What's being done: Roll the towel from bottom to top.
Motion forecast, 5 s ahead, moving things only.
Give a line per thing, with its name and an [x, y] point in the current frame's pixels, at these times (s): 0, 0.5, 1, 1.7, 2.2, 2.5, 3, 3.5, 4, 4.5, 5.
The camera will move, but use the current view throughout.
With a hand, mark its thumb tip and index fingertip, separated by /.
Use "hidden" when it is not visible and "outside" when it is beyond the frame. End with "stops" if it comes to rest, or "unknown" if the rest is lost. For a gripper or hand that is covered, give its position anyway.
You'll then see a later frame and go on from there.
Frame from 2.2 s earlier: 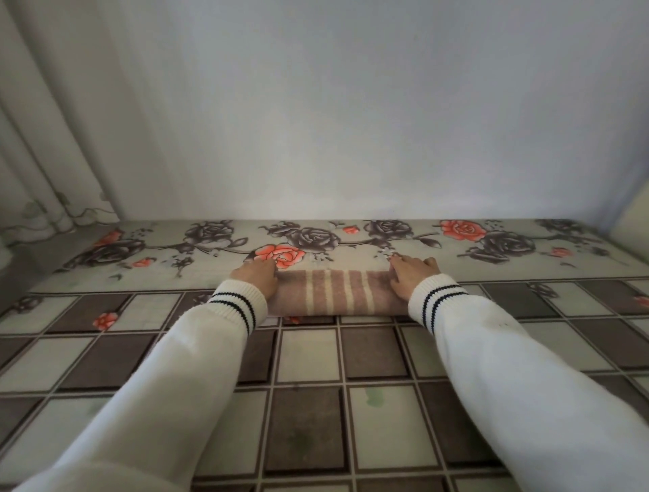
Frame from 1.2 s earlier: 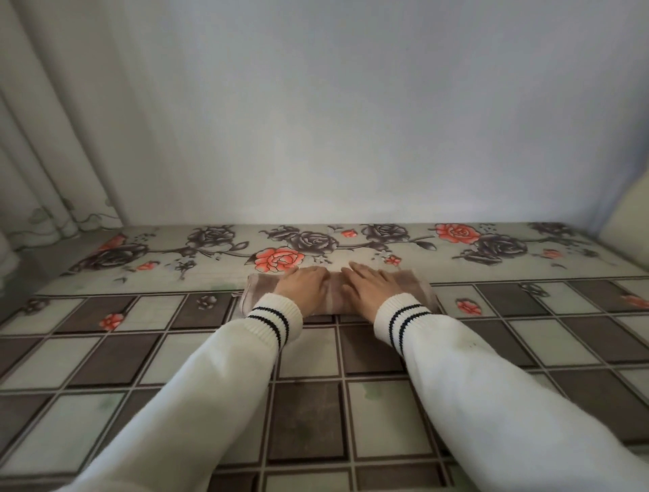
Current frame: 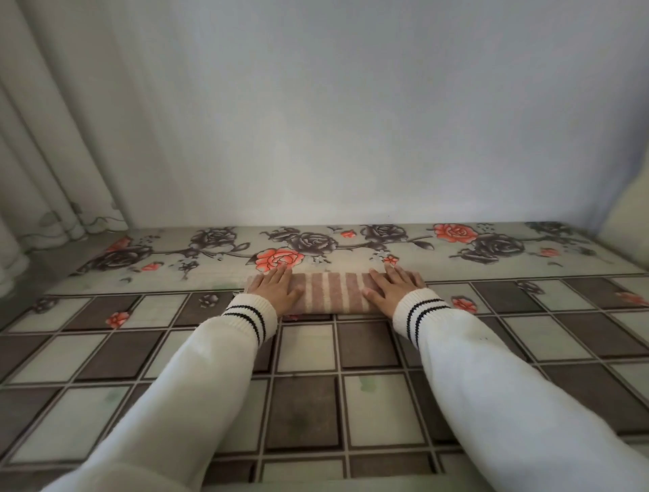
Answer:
pink striped towel: [334, 293] [334, 293] [334, 293] [336, 294] [341, 293] [330, 288] [355, 279] [385, 271] [397, 277] [393, 283] [386, 289]
left hand: [299, 286]/[287, 265] [300, 289]/[288, 269] [270, 279]/[253, 259] [268, 290]/[241, 274] [274, 285]/[246, 264] [295, 242]/[277, 220] [353, 256]/[353, 202] [351, 278]/[358, 239] [353, 291]/[360, 266] [355, 296]/[365, 268] [356, 301]/[361, 277]
right hand: [365, 288]/[371, 268] [366, 293]/[372, 270] [343, 280]/[349, 256] [301, 297]/[308, 272] [302, 298]/[308, 273] [310, 257]/[306, 256] [344, 223]/[340, 236] [400, 241]/[398, 238] [415, 268]/[420, 261] [412, 273]/[428, 249] [397, 278]/[395, 260]

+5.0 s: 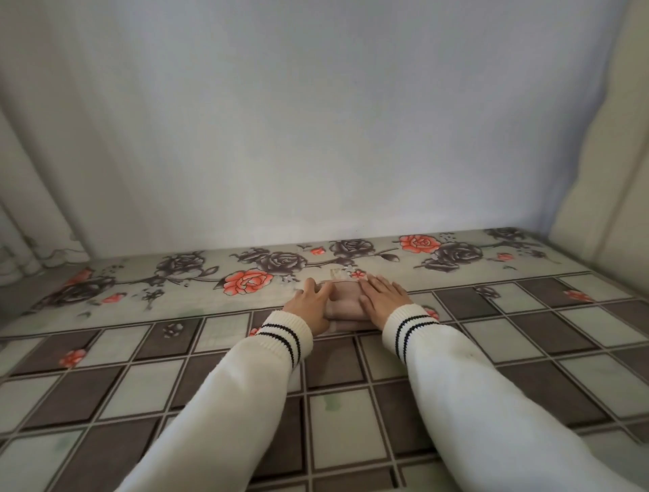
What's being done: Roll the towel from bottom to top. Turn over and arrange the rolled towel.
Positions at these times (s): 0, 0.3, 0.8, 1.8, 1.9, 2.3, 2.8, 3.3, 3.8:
pink striped towel: [352, 304] [348, 305] [348, 305] [343, 304] [343, 303] [349, 291] [333, 295] [308, 285] [293, 284]
left hand: [322, 318]/[327, 294] [323, 285]/[324, 287] [338, 299]/[325, 278] [336, 297]/[301, 282] [336, 297]/[300, 288] [346, 290]/[307, 269] [330, 266]/[310, 218] [300, 289]/[284, 241] [275, 282]/[272, 277]
right hand: [361, 293]/[359, 275] [363, 291]/[361, 274] [363, 294]/[363, 276] [364, 296]/[364, 276] [364, 296]/[365, 275] [370, 291]/[347, 240] [336, 265]/[318, 225] [306, 267]/[313, 242] [302, 263]/[321, 257]

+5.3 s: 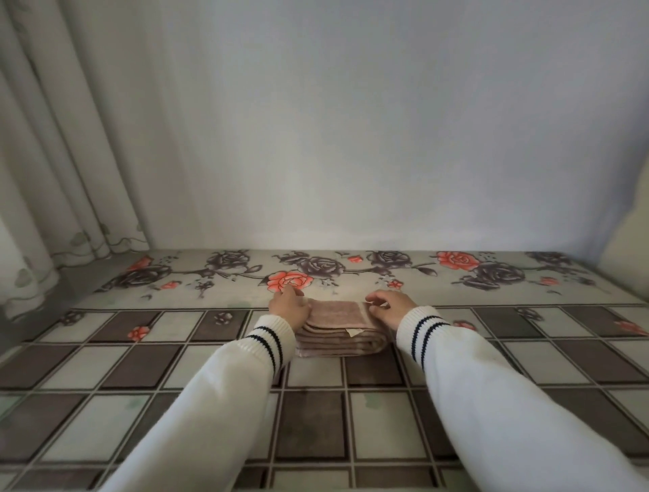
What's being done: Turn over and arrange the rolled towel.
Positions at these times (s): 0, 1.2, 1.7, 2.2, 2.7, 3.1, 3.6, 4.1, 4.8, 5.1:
left hand: [307, 304]/[296, 294] [310, 301]/[294, 294] [304, 305]/[288, 297] [306, 307]/[293, 301] [316, 308]/[317, 297] [316, 319]/[313, 298] [301, 291]/[290, 310] [310, 304]/[301, 314] [310, 311]/[303, 315] [308, 301]/[307, 310]
right hand: [370, 307]/[366, 299] [364, 342]/[370, 297] [362, 336]/[366, 298] [368, 343]/[368, 300] [354, 313]/[354, 297] [354, 324]/[355, 300] [380, 314]/[380, 318] [372, 321]/[379, 325] [359, 315]/[366, 320] [362, 303]/[367, 306]

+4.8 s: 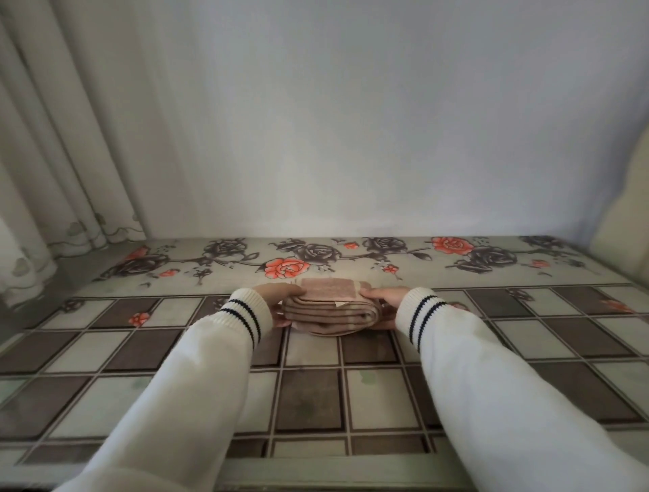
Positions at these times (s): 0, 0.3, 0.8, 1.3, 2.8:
pink striped towel: [331, 305] [330, 296] [343, 286] [391, 275] [491, 249]
left hand: [307, 294]/[300, 298] [305, 284]/[303, 293] [319, 273]/[312, 281] [361, 258]/[361, 267] [466, 244]/[465, 245]
right hand: [355, 297]/[362, 302] [357, 285]/[362, 288] [372, 278]/[378, 281] [419, 269]/[426, 273] [518, 245]/[523, 246]

